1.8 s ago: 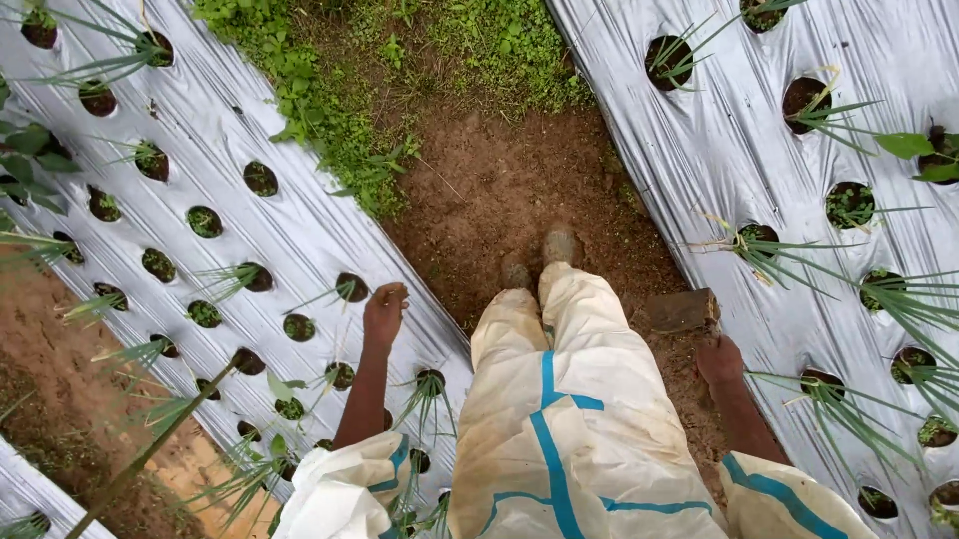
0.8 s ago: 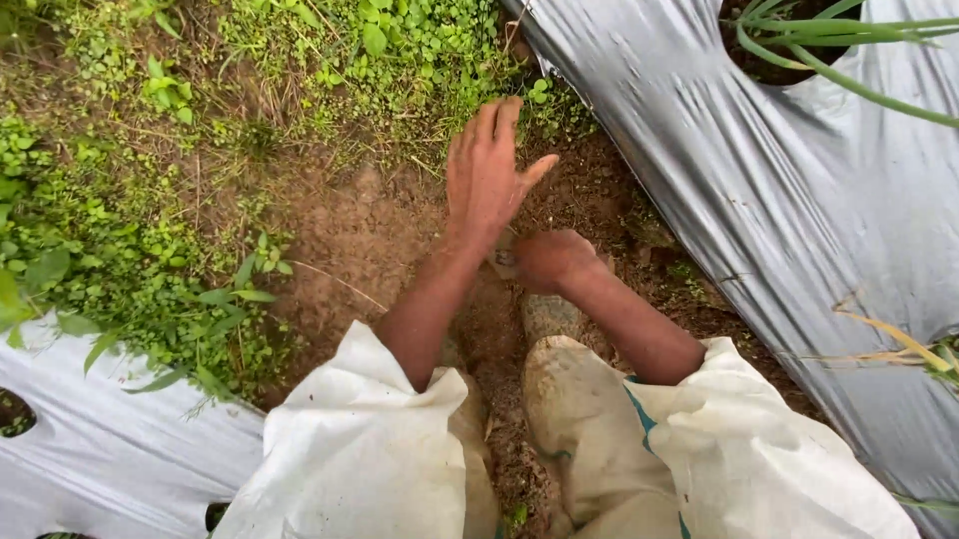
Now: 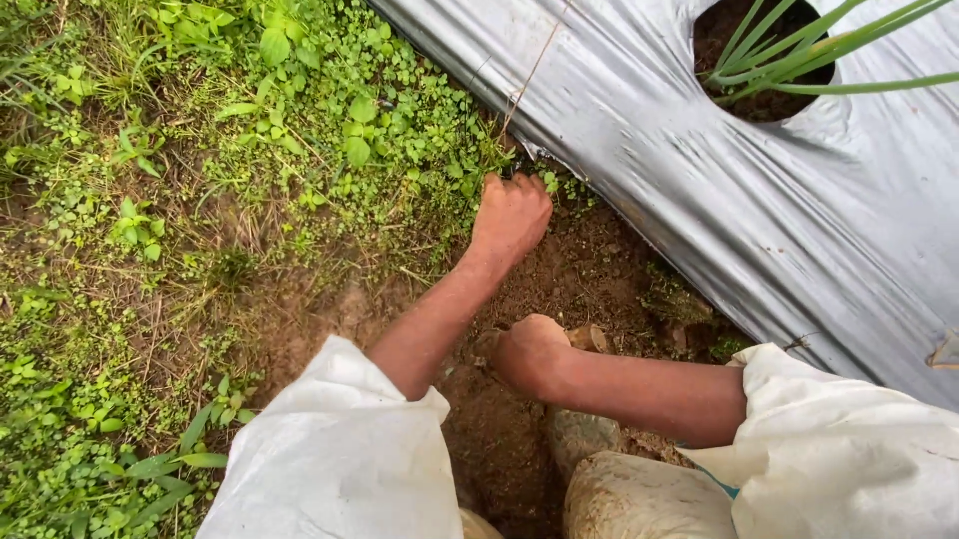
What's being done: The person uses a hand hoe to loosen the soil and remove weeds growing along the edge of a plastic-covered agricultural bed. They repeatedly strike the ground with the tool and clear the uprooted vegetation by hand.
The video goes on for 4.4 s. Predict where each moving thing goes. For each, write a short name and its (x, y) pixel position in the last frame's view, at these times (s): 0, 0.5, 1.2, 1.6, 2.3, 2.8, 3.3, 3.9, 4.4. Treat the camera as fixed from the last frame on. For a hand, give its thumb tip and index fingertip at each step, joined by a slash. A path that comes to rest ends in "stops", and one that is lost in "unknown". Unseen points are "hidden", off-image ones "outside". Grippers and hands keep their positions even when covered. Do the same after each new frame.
hand hoe with wooden handle: (491, 347) (497, 355) (490, 359) (497, 351) (494, 355) (496, 359) (508, 364) (501, 361) (503, 357)
long thin dry stalk: (536, 67) (536, 67) (536, 67) (536, 67) (465, 116) (494, 116) (494, 116) (494, 116) (378, 105)
left hand: (546, 205)/(527, 185) (512, 212)/(500, 210) (524, 242)/(498, 180) (535, 180)/(515, 142) (480, 199)/(476, 194) (540, 237)/(507, 210) (559, 184)/(568, 193) (501, 236)/(489, 236) (504, 214)/(461, 142)
right hand: (516, 365)/(523, 369) (526, 359)/(529, 365) (518, 358)/(527, 364) (528, 359)/(535, 358) (525, 353)/(534, 361) (526, 358)/(535, 364) (539, 364)/(543, 374) (536, 365)/(539, 370) (539, 360)/(519, 337)

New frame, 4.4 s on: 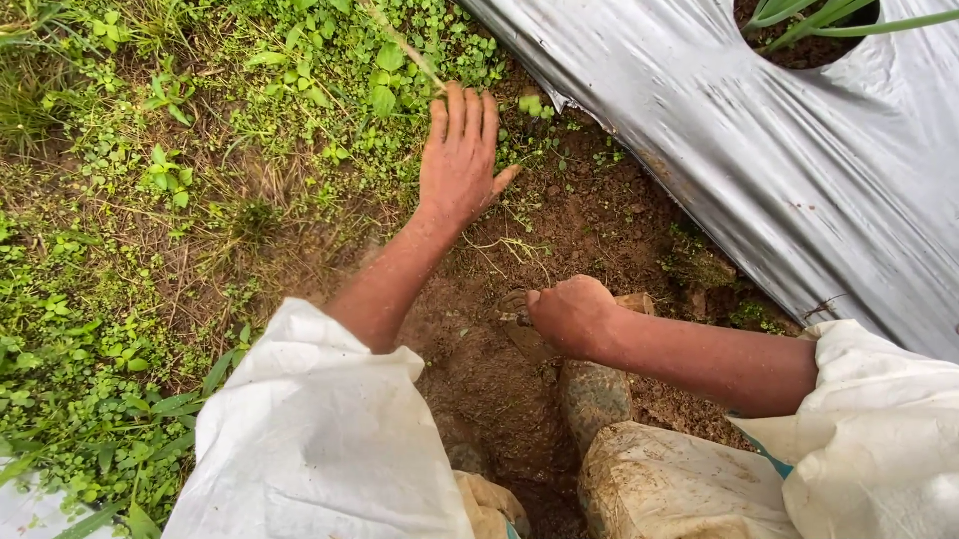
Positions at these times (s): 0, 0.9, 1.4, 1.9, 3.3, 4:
hand hoe with wooden handle: (517, 313) (584, 80) (529, 95) (538, 100) (543, 163) (570, 143)
long thin dry stalk: (405, 45) (290, 117) (293, 119) (284, 120) (264, 112) (260, 110)
left hand: (524, 170)/(485, 92) (459, 128)/(467, 127) (465, 144)/(473, 143) (468, 157)/(469, 149) (446, 206)/(439, 203) (442, 201)/(437, 192)
right hand: (554, 316)/(534, 295) (577, 177)/(582, 146) (529, 182)/(533, 158) (527, 186)/(531, 165) (537, 227)/(533, 209) (542, 216)/(542, 202)

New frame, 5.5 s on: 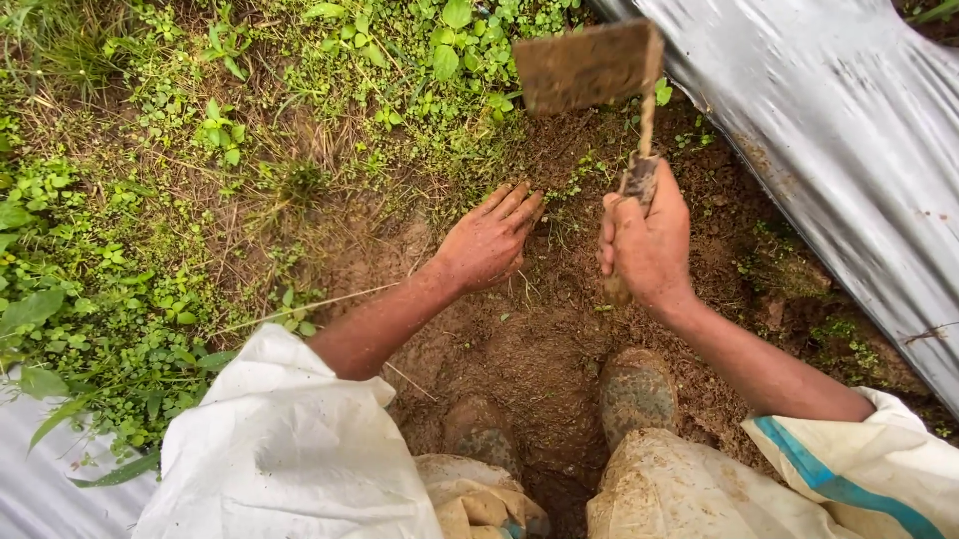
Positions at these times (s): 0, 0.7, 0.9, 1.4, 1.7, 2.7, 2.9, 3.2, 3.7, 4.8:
hand hoe with wooden handle: (646, 123) (605, 188) (607, 188) (582, 226) (618, 185) (627, 305) (624, 302) (623, 301) (630, 297) (623, 292)
long thin dry stalk: (307, 307) (295, 316) (457, 297) stops
small green weed sprig: (661, 93) (661, 93) (661, 93) (661, 93) (661, 93) (661, 93) (664, 66) (653, 138) (594, 164) hidden
left hand: (515, 259)/(533, 215) (517, 255)/(532, 219) (523, 254)/(537, 220) (531, 278)/(545, 249) (538, 278)/(540, 249) (596, 115)/(608, 104) (592, 102)/(604, 85) (613, 148)/(609, 145) (541, 203)/(548, 198) (605, 108)/(590, 102)
right hand: (614, 204)/(609, 182) (592, 254)/(582, 243) (585, 257)/(578, 244) (577, 281)/(569, 269) (615, 253)/(605, 238) (657, 357)/(659, 300) (656, 352)/(657, 301) (663, 350)/(666, 313) (663, 340)/(664, 299) (661, 338)/(659, 297)

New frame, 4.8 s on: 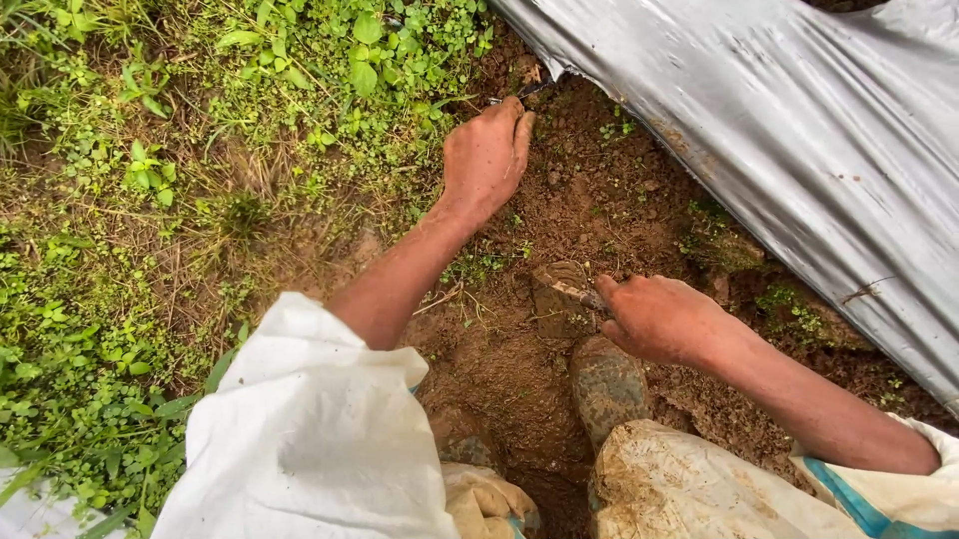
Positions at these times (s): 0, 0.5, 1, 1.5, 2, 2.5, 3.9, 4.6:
hand hoe with wooden handle: (569, 292) (574, 290) (580, 283) (562, 92) (495, 60) (485, 98) (489, 124) (492, 115)
left hand: (529, 113)/(516, 107) (465, 189)/(456, 179) (479, 185)/(429, 112) (464, 195)/(421, 143) (435, 161)/(434, 170) (435, 177)/(433, 181) (434, 196)/(429, 197) (434, 215)/(427, 215)
right hand: (608, 334)/(605, 292) (607, 328)/(600, 276) (632, 323)/(620, 266) (616, 180)/(618, 165) (511, 157)/(509, 126) (501, 187)/(500, 159) (498, 203)/(499, 180) (508, 209)/(507, 174)

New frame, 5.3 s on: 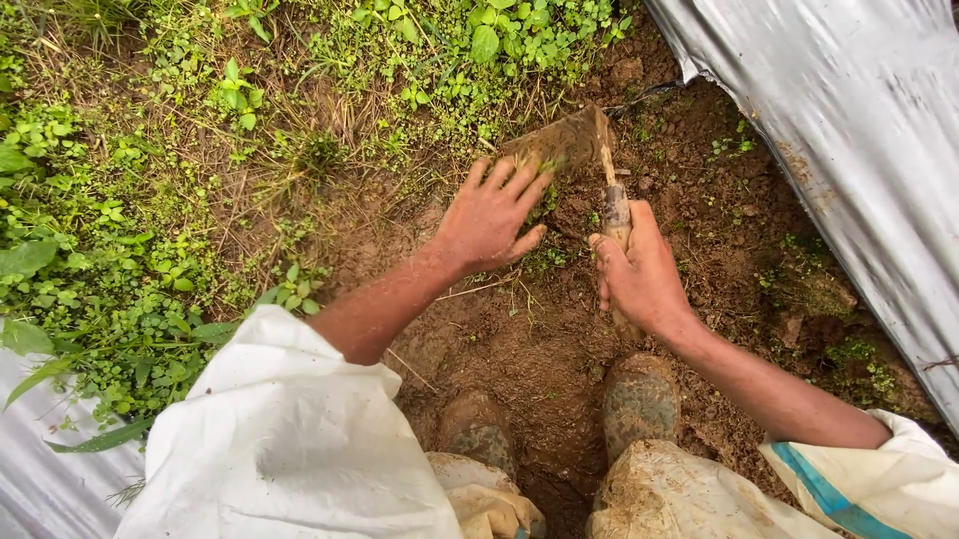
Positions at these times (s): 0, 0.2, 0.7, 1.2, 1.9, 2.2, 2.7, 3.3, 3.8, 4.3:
hand hoe with wooden handle: (607, 165) (653, 115) (655, 125) (612, 206) (622, 174) (615, 184) (621, 167) (656, 129) (658, 134) (635, 161)
long thin dry stalk: (468, 290) (468, 290) (468, 290) (468, 290) (468, 290) (468, 290) (468, 290) (334, 300) (339, 290) (331, 287)
left hand: (540, 227)/(545, 176) (542, 235)/(536, 197) (536, 205)/(528, 187) (545, 236)/(555, 201) (537, 246)/(544, 215) (541, 246)/(547, 214) (547, 272)/(543, 213) (506, 232)/(529, 205) (521, 239)/(527, 212) (518, 238)/(529, 206)
right hand: (603, 243)/(609, 217) (633, 203)/(641, 173) (624, 221)/(637, 191) (594, 278)/(597, 259) (613, 252)/(611, 229) (613, 265)/(611, 242) (629, 247)/(629, 220) (652, 220)/(658, 193) (646, 225)/(655, 198) (634, 248)/(638, 222)

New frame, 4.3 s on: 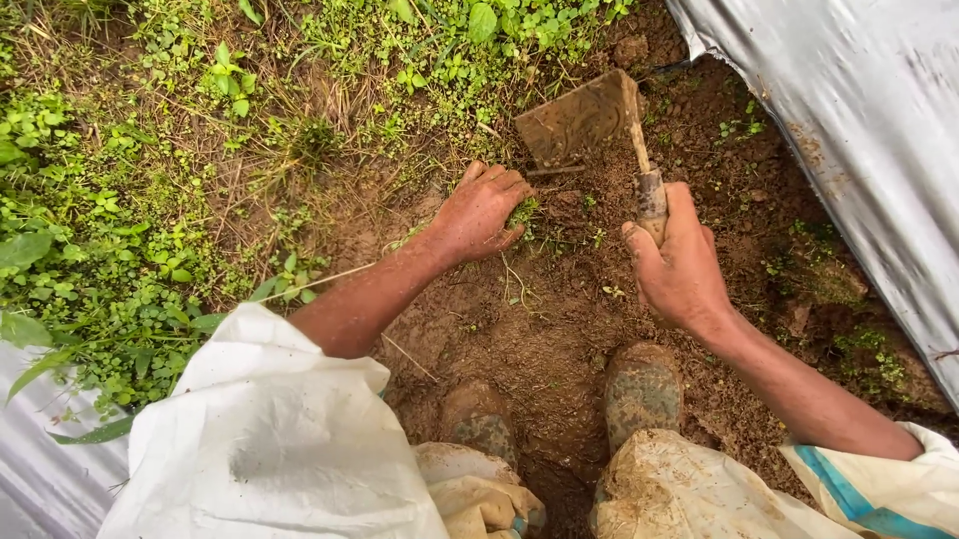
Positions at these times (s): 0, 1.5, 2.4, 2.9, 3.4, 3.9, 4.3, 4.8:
hand hoe with wooden handle: (638, 145) (681, 153) (638, 72) (592, 72) (586, 102) (581, 124) (567, 177) (609, 120)
long thin dry stalk: (322, 280) (306, 288) (273, 287) stops
left hand: (517, 226)/(528, 193) (497, 252)/(514, 235) (481, 154)/(461, 137) (487, 182)/(479, 193) (481, 186)/(476, 191) (483, 192)/(472, 191) (487, 199)/(483, 173) (501, 231)/(509, 197)
right hand: (636, 236)/(640, 209) (664, 232)/(668, 210) (634, 154)/(642, 126) (588, 149)/(592, 124) (572, 173)/(577, 147) (566, 191)/(570, 165) (557, 244)/(559, 219) (588, 193)/(592, 172)

